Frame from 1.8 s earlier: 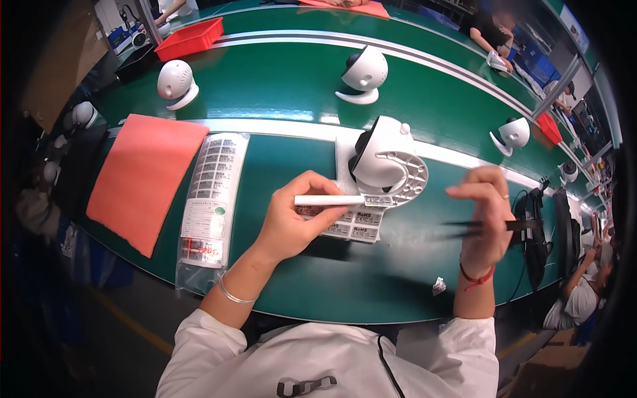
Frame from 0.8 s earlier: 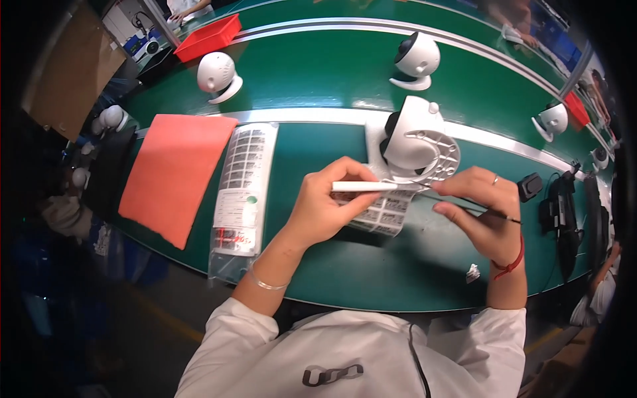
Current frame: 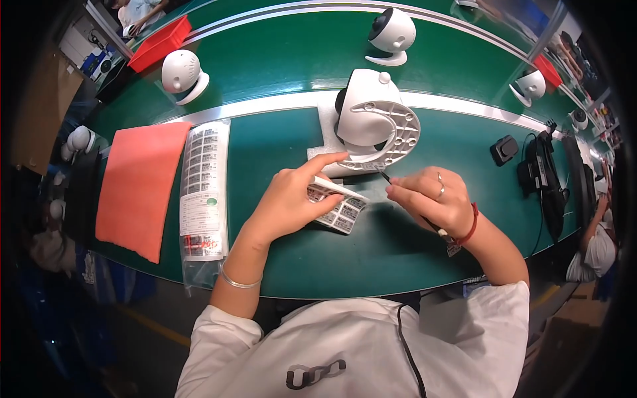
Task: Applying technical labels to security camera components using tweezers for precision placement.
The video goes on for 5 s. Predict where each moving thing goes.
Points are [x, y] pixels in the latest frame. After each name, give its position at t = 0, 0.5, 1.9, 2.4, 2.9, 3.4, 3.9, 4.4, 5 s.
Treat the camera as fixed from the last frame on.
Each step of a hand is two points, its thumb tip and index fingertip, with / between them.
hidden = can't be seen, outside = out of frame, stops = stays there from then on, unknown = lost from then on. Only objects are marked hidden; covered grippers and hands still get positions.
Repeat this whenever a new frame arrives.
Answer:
black tweezers: [413, 203] [403, 192] [382, 60] hidden hidden hidden [428, 73] [403, 99] [344, 71]
sheet of RoHS labels: [338, 206] [341, 207] [338, 220] [336, 221] [337, 221] [339, 215] [326, 206] [329, 212] [324, 214]
white foam ring holder: [329, 134] [329, 134] [346, 132] [347, 133] [355, 138] [353, 138] [343, 137] [332, 147] [327, 137]
white dome camera: [375, 119] [376, 116] [283, 19] [355, 18] [368, 27] stops
white dome camera: [391, 36] [391, 36] [391, 36] [391, 36] [456, 46] [473, 66] [315, 92] [343, 136] [368, 127]
white dome camera: [183, 76] [183, 76] [183, 76] [183, 76] [183, 76] [183, 76] [183, 76] [183, 76] [320, 40]
left hand: [338, 200]/[346, 154] [342, 202]/[346, 158] [341, 212]/[341, 157] [342, 214]/[342, 156] [338, 214]/[341, 158] [343, 210]/[346, 151] [327, 200]/[329, 147] [332, 199]/[331, 158] [325, 203]/[322, 166]
right hand: [407, 203]/[395, 189] [397, 191]/[389, 182] [372, 68]/[386, 63] [404, 68]/[404, 63] [462, 86]/[455, 68] [479, 78]/[482, 72] [415, 85]/[419, 67] [386, 118]/[384, 95] [337, 77]/[334, 65]

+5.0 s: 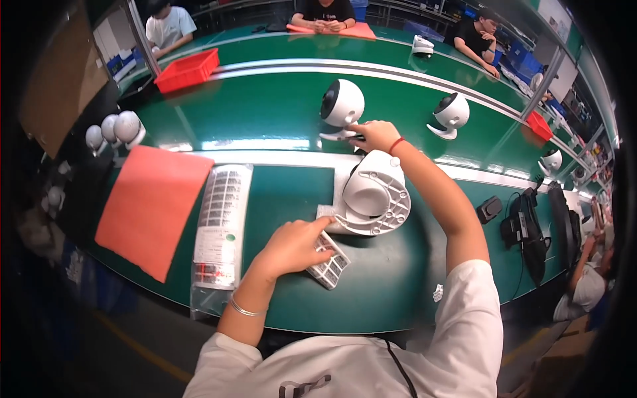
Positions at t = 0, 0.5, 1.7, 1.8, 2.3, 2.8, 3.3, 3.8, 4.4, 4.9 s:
black tweezers: [356, 137] [405, 161] [415, 262] [414, 263] [408, 279] [460, 249] [435, 256] [435, 256] [423, 253] [429, 251]
sheet of RoHS labels: [328, 262] [319, 254] [363, 263] [363, 265] [361, 277] [359, 276] [362, 276] [365, 280] [335, 282] [335, 284]
white dome camera: [341, 107] [408, 129] [451, 190] stops
small RoHS label: hidden hidden hidden hidden hidden hidden hidden hidden [375, 259] [378, 244]
left hand: [331, 252]/[331, 221] [322, 243]/[321, 226] [368, 261]/[361, 225] [366, 264]/[365, 231] [367, 267]/[369, 255] [364, 256]/[368, 248] [369, 253]/[370, 231] [368, 264]/[367, 224] [348, 259]/[351, 205] [352, 261]/[362, 211]
right hand: [350, 142]/[349, 130] [399, 165]/[408, 163] [391, 261]/[396, 255] [392, 261]/[396, 255] [387, 269]/[392, 266] [458, 244]/[438, 239] [409, 265]/[411, 245] [411, 261]/[408, 252] [401, 263]/[401, 247] [405, 254]/[403, 247]

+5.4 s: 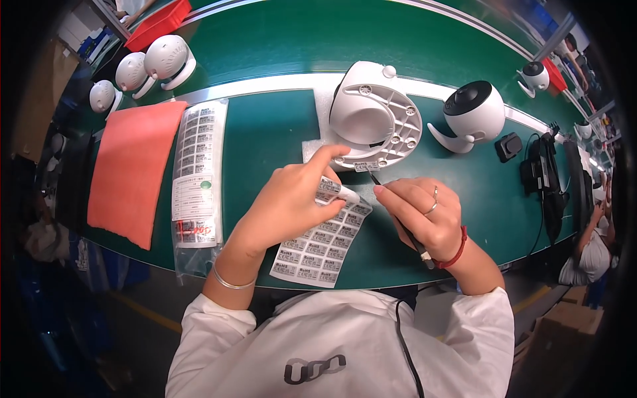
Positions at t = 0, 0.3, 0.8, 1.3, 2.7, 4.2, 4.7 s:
black tweezers: [401, 220] [398, 218] [398, 213] [409, 192] [411, 91] hidden [433, 96]
sheet of RoHS labels: [320, 239] [318, 241] [318, 242] [318, 242] [307, 235] [335, 224] [327, 199]
white foam ring holder: [322, 129] [322, 129] [322, 129] [322, 129] [321, 129] [364, 120] [321, 108]
white dome camera: [373, 115] [371, 117] [370, 117] [370, 119] [368, 115] [398, 18] [398, 18]
white dome camera: [169, 60] [169, 60] [169, 60] [169, 60] [169, 60] [309, 19] [373, 103]
left hand: [339, 203]/[346, 148] [340, 208]/[349, 156] [339, 209]/[349, 158] [339, 209]/[349, 159] [329, 200]/[337, 158] [343, 182]/[349, 147] [325, 177]/[330, 133]
right hand: [397, 212]/[383, 188] [394, 209]/[381, 186] [393, 205]/[380, 183] [385, 190]/[385, 177] [413, 112]/[403, 91] [325, 41]/[332, 31] [408, 108]/[419, 92]

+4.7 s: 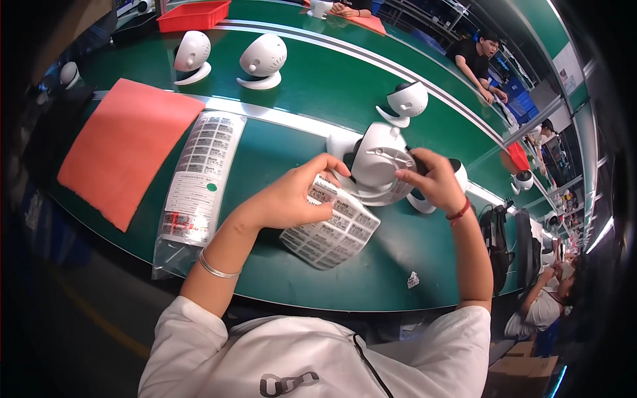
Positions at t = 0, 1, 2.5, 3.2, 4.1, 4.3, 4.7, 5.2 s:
black tweezers: [419, 166] [467, 219] [407, 234] [425, 227] [407, 224] [409, 221] [408, 219] [417, 219]
sheet of RoHS labels: [331, 227] [351, 226] [349, 226] [340, 240] [318, 257] [318, 257] [319, 258] [322, 262]
small RoHS label: hidden hidden [363, 193] [377, 193] [372, 196] [371, 195] [369, 198] [374, 202]
left hand: [336, 208]/[345, 176] [345, 202]/[352, 195] [345, 205]/[351, 171] [351, 214]/[352, 202] [338, 227]/[348, 186] [337, 228]/[349, 186] [339, 232]/[349, 190] [344, 239]/[354, 196]
right hand: [399, 171]/[409, 162] [475, 206]/[444, 199] [382, 225]/[389, 213] [401, 219]/[407, 213] [395, 217]/[392, 212] [393, 214]/[393, 209] [393, 216]/[394, 209] [398, 219]/[400, 211]

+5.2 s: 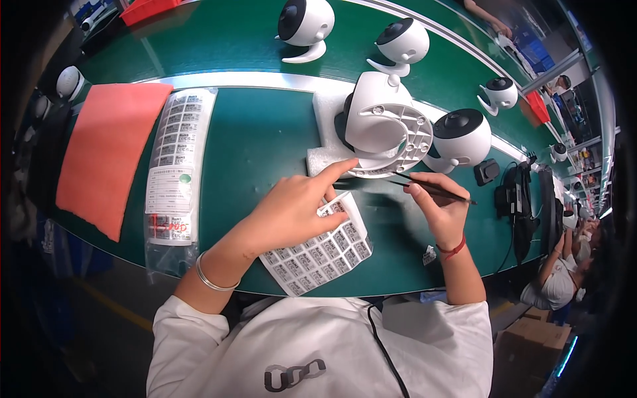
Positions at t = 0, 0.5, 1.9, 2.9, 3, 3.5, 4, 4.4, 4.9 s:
black tweezers: [433, 188] [415, 216] hidden hidden hidden [425, 62] [388, 112] [478, 42] hidden
sheet of RoHS labels: [317, 249] [321, 250] [322, 253] [315, 244] [316, 240] [304, 234] [295, 229] stops
white foam ring holder: [328, 133] [328, 133] [343, 133] [348, 128] [338, 117] [337, 118] [318, 116] [326, 115] [328, 115]
white dome camera: [386, 124] [390, 127] [305, 3] stops
white dome camera: [401, 46] [401, 46] [401, 46] [401, 46] [401, 46] [401, 46] [401, 46] [401, 46] [497, 92]
white dome camera: [305, 28] [305, 28] [305, 28] [390, 39] [393, 38] [397, 39] [364, 110] [376, 110] [376, 110]
left hand: [342, 219]/[352, 164] [343, 217]/[355, 162] [344, 217]/[348, 161] [333, 212]/[340, 154] [330, 206]/[334, 147] [319, 200]/[328, 144] [311, 196]/[322, 145] [310, 193]/[320, 145] [309, 199]/[319, 151]
right hand: [409, 189]/[412, 178] [406, 200]/[409, 192] [307, 59]/[305, 57] [396, 80]/[396, 76] [395, 76]/[396, 74] [419, 79]/[419, 65] [390, 133]/[392, 118] [458, 57]/[463, 31] [487, 111]/[504, 80]

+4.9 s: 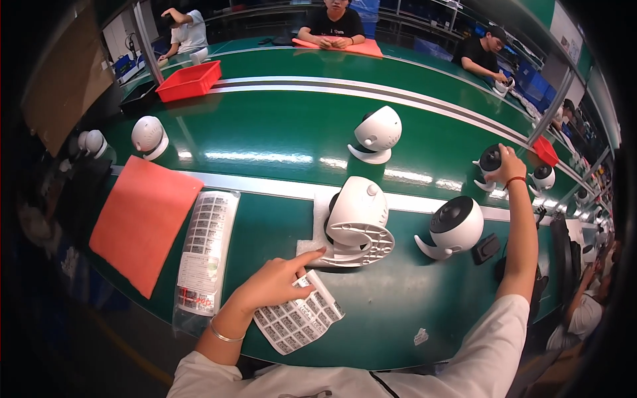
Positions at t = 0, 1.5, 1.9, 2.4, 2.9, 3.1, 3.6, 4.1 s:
black tweezers: hidden hidden hidden hidden [389, 310] [385, 302] [429, 280] [410, 291]
sheet of RoHS labels: [299, 314] [322, 292] [317, 278] [332, 286] [339, 318] [335, 313] [327, 299] [324, 299]
white dome camera: [493, 165] [539, 253] [483, 297] [470, 298] stops
left hand: [313, 290]/[324, 251] [299, 277]/[303, 269] [301, 261]/[299, 230] [319, 279]/[328, 257] [342, 298]/[343, 290] [337, 293]/[340, 288] [328, 277]/[331, 261] [326, 277]/[330, 256]
right hand: [491, 183]/[504, 145] [523, 276]/[564, 225] [475, 322]/[516, 274] [427, 328]/[460, 289] [367, 302]/[370, 301] [363, 302]/[364, 292] [414, 282]/[411, 269] [394, 294]/[392, 280]

